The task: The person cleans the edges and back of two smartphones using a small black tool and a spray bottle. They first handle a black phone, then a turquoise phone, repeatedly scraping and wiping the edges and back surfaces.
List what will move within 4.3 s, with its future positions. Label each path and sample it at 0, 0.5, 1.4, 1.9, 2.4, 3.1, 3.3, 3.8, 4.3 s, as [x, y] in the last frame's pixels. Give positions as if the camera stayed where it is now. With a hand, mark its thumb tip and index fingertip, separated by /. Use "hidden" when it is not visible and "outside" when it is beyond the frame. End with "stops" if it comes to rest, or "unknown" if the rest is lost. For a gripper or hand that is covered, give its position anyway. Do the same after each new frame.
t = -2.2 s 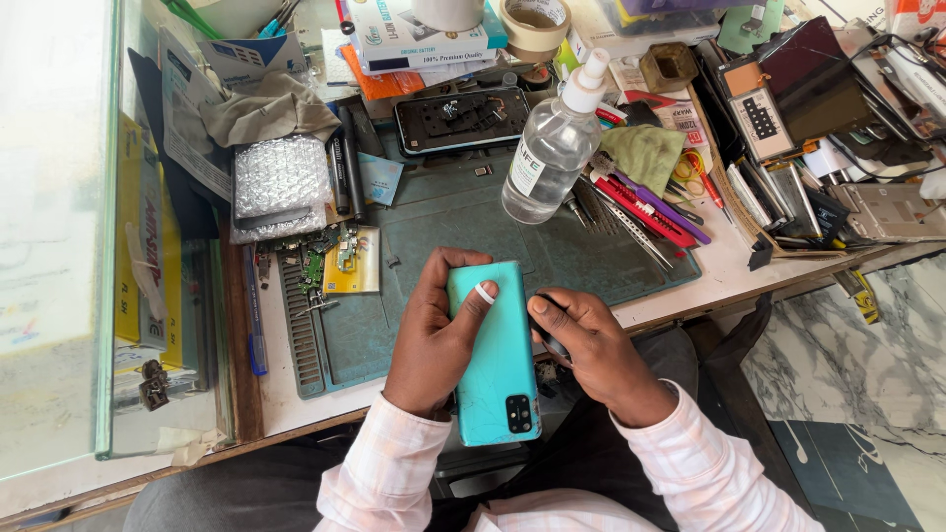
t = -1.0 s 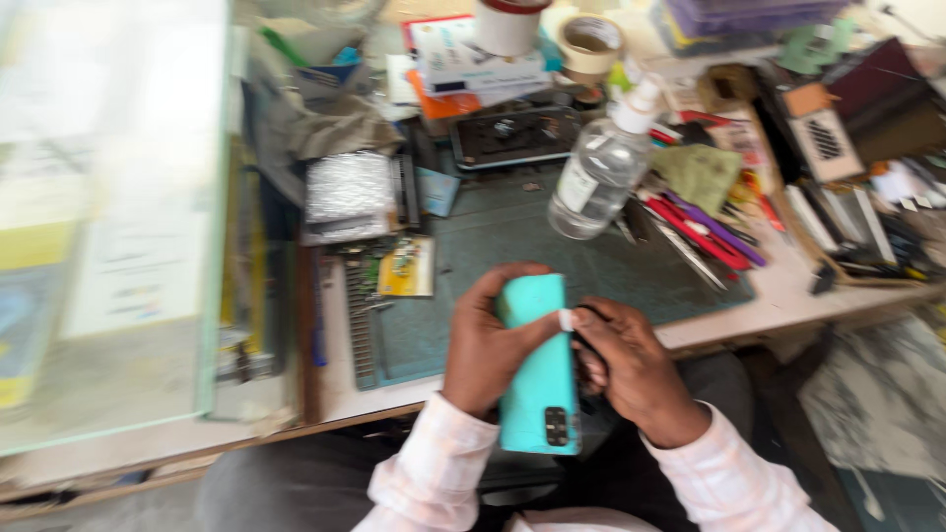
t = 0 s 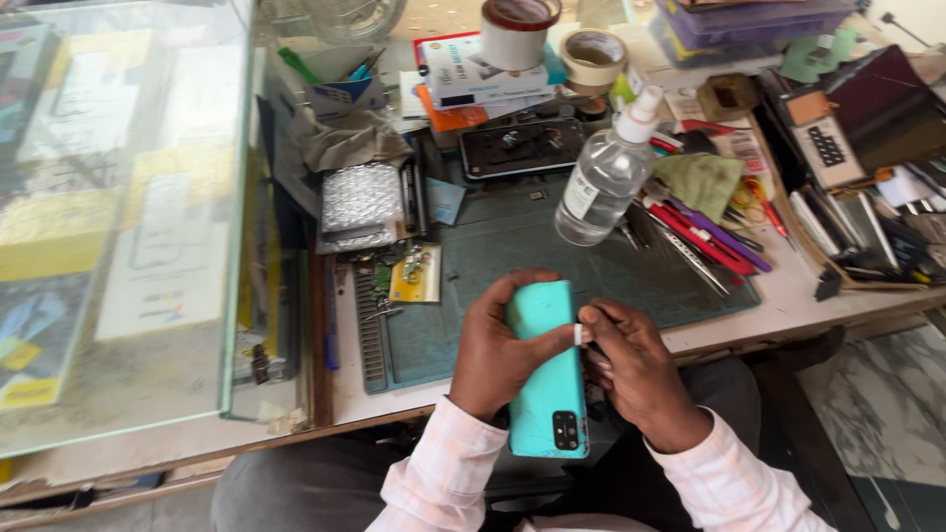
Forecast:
turquoise smartphone: [545, 369] [534, 375] [488, 374] [458, 361] [461, 369] [465, 370] [469, 372] [480, 357] [488, 355]
small flat black pry tool: [590, 346] [474, 320] [474, 320] [474, 320] [474, 320] [474, 320] [474, 320] [474, 320] [520, 308]
clear spray bottle with white nozzle: [606, 180] [606, 180] [621, 270] [588, 349] [564, 368] [639, 258] [616, 203] [608, 185] [608, 185]
left hand: [583, 335]/[557, 283] [540, 308]/[530, 283] [450, 312]/[462, 273] [413, 310]/[409, 263] [421, 318]/[417, 271] [427, 318]/[423, 272] [435, 319]/[429, 273] [463, 299]/[454, 263] [476, 295]/[466, 271]
right hand: [592, 316]/[582, 332] [630, 216]/[696, 159] [597, 283]/[651, 126] [545, 377]/[530, 252] [512, 391]/[488, 280] [573, 272]/[663, 130] [559, 205]/[669, 93] [556, 281]/[563, 270] [524, 315]/[525, 333]

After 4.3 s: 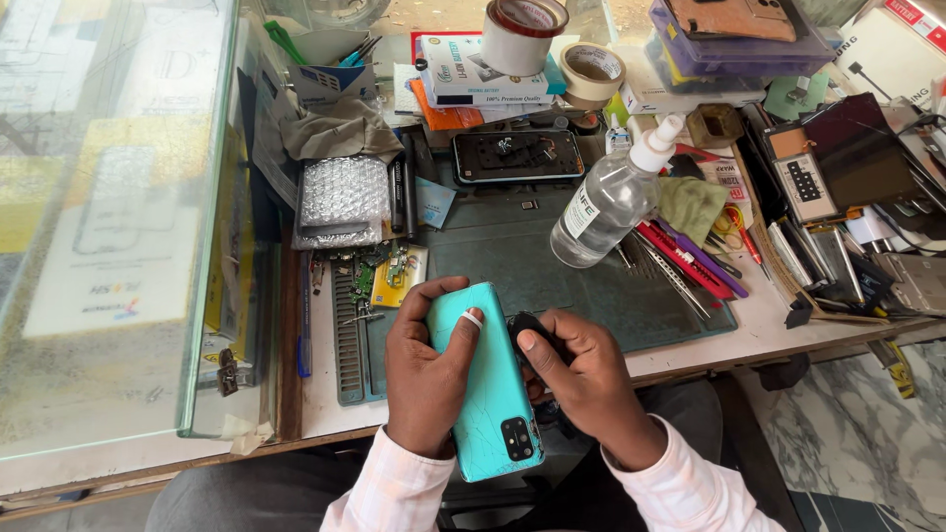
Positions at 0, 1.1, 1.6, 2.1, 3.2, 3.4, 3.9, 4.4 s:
turquoise smartphone: [486, 381] [489, 405] [487, 405] [485, 407] [491, 411] [492, 411] [497, 409] [499, 416]
small flat black pry tool: [538, 338] [553, 375] [543, 361] [549, 365] [556, 376] [560, 376] [563, 373] [563, 365]
left hand: [476, 315]/[466, 288] [494, 340]/[488, 308] [490, 340]/[483, 311] [496, 337]/[498, 310] [499, 338]/[500, 316] [500, 338]/[500, 315] [508, 336]/[511, 316] [515, 346]/[520, 324]
right hand: [525, 339]/[523, 358] [532, 335]/[534, 364] [514, 357]/[517, 366] [530, 357]/[528, 385] [539, 360]/[531, 391] [539, 361]/[532, 394] [541, 358]/[534, 390] [546, 345]/[537, 373]

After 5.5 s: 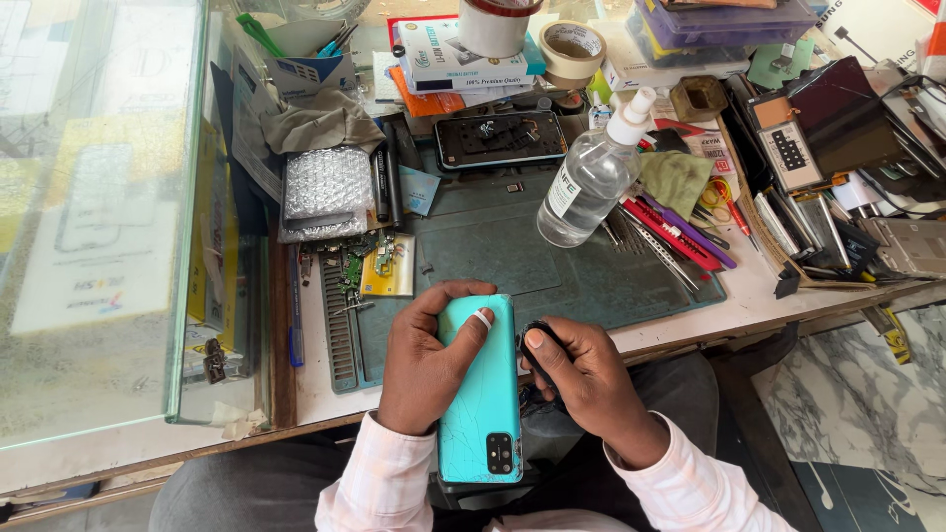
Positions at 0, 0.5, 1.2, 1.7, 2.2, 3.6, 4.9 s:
turquoise smartphone: [480, 389] [482, 396] [480, 410] [481, 421] [493, 417] [525, 323] [532, 340]
small flat black pry tool: [542, 344] [538, 328] [546, 341] [554, 338] [562, 336] [598, 303] [605, 315]
left hand: [489, 316]/[491, 297] [509, 331]/[506, 303] [529, 371]/[522, 329] [537, 392]/[521, 350] [555, 402]/[546, 269] [594, 353]/[572, 280] [595, 383]/[572, 300]
right hand: [532, 337]/[525, 367] [529, 318]/[526, 347] [535, 321]/[568, 343] [522, 328]/[550, 346] [544, 342]/[556, 359] [593, 286]/[595, 310] [600, 301]/[596, 324]

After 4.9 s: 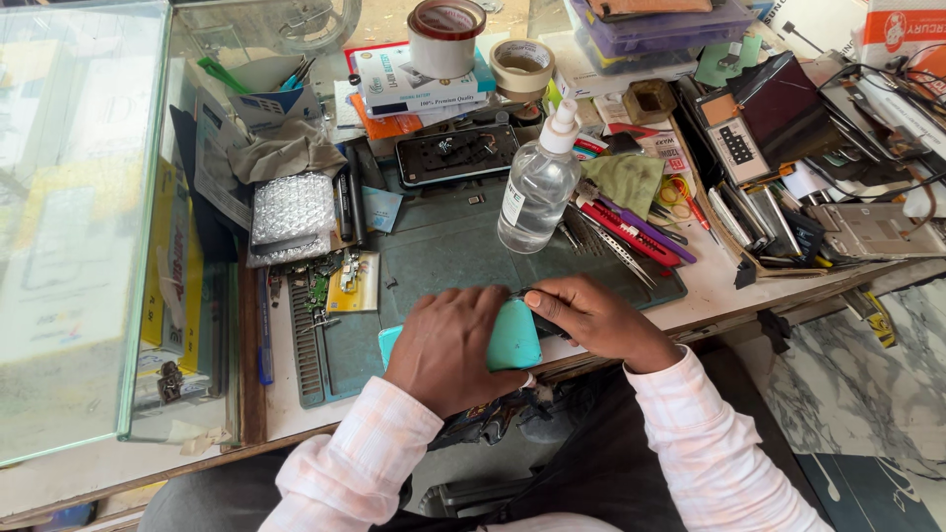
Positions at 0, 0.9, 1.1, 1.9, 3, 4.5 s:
turquoise smartphone: [460, 341] [456, 350] [458, 353] [475, 362] [464, 352] [468, 351]
small flat black pry tool: [538, 313] [539, 325] [540, 328] hidden [541, 324] [557, 332]
left hand: [521, 378]/[497, 301] [504, 391]/[479, 329] [509, 398]/[481, 338] [516, 406]/[494, 328] [512, 392]/[486, 331] [527, 391]/[490, 331]
right hand: [530, 300]/[533, 323] [533, 314]/[527, 310] [532, 318]/[526, 314] [545, 313]/[533, 309] [534, 307]/[558, 326] [548, 321]/[567, 338]

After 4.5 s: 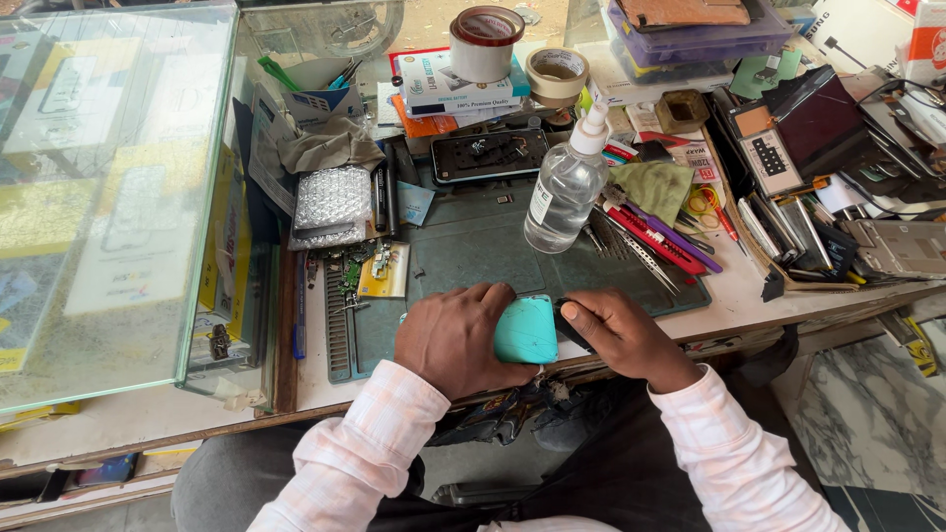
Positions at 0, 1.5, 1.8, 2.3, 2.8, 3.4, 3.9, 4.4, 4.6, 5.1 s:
turquoise smartphone: [482, 331] [473, 327] [476, 325] [485, 321] [487, 324] [484, 295] [480, 250] [449, 258] [444, 260] [456, 266]
small flat black pry tool: [569, 321] [545, 303] [546, 299] [554, 292] [558, 296] [554, 290] [532, 255] [496, 269] [496, 276] [493, 294]
left hand: [536, 373]/[504, 313] [519, 367]/[496, 307] [527, 364]/[499, 304] [536, 364]/[506, 299] [538, 364]/[510, 303] [529, 280]/[482, 262] [497, 221]/[466, 228] [481, 243]/[441, 220] [500, 238]/[446, 206] [508, 239]/[453, 224]
right hand: [561, 309]/[579, 328] [547, 295]/[569, 316] [549, 287]/[562, 311] [558, 282]/[568, 312] [562, 287]/[575, 313] [553, 287]/[568, 315] [523, 267]/[543, 276] [485, 286]/[494, 280] [484, 299]/[485, 290] [488, 309]/[498, 302]

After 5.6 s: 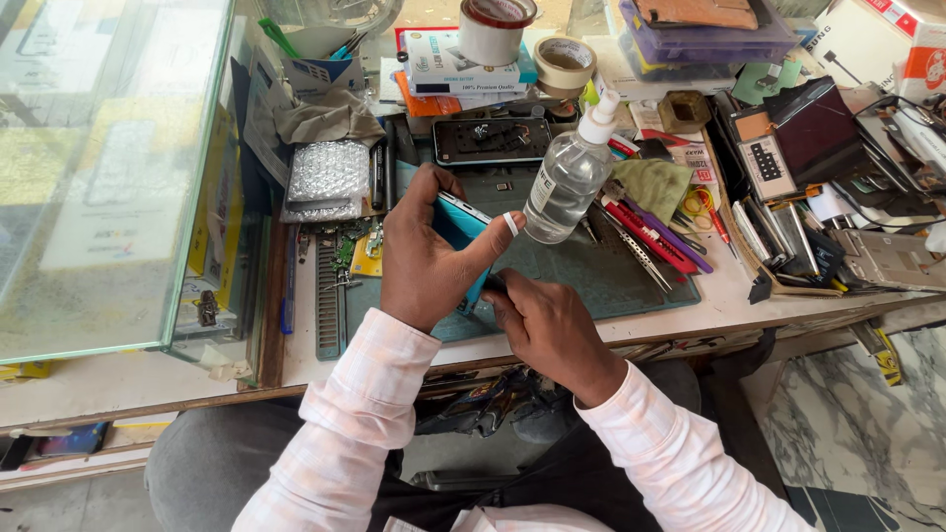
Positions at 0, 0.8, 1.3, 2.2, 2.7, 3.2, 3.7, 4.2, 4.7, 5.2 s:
turquoise smartphone: [463, 250] [465, 252] [464, 254] [476, 250] [458, 253] [399, 239] [373, 225] [384, 242] stops
small flat black pry tool: [494, 285] [494, 286] [493, 283] [504, 278] [419, 218] stops
clear spray bottle with white nozzle: [571, 177] [571, 177] [571, 177] [571, 177] [571, 177] [567, 205] [520, 306] [504, 326] stops
left hand: [517, 222]/[458, 206] [520, 222]/[456, 207] [517, 226]/[458, 208] [531, 235]/[474, 192] [467, 239]/[456, 217] [402, 228]/[390, 207] [373, 223]/[351, 197] [388, 240]/[365, 205] stops
right hand: [489, 299]/[502, 296] [492, 300]/[498, 295] [492, 299]/[506, 295] [500, 300]/[513, 292] [563, 198]/[612, 162] [521, 210]/[615, 100] [466, 285]/[486, 148] [433, 302]/[448, 192] [424, 303]/[440, 201] [422, 300]/[443, 195]

